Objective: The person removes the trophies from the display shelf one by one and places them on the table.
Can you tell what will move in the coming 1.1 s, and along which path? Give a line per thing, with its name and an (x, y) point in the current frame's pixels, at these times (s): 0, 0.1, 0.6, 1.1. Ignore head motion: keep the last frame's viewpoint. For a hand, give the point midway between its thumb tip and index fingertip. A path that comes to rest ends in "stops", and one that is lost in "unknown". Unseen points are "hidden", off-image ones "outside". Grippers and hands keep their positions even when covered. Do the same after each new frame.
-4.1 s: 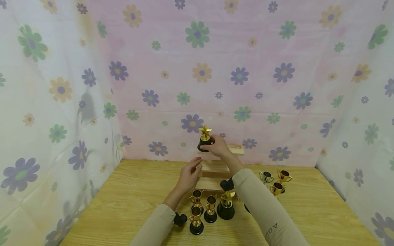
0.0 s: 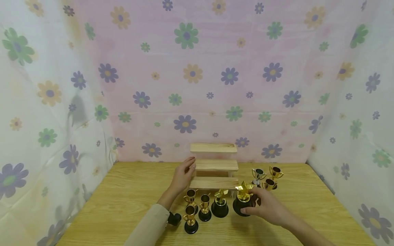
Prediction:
gold star trophy with black base: (243, 200) (243, 202) (242, 213) (241, 217)
right hand: (238, 204) (238, 208) (237, 218) (236, 222)

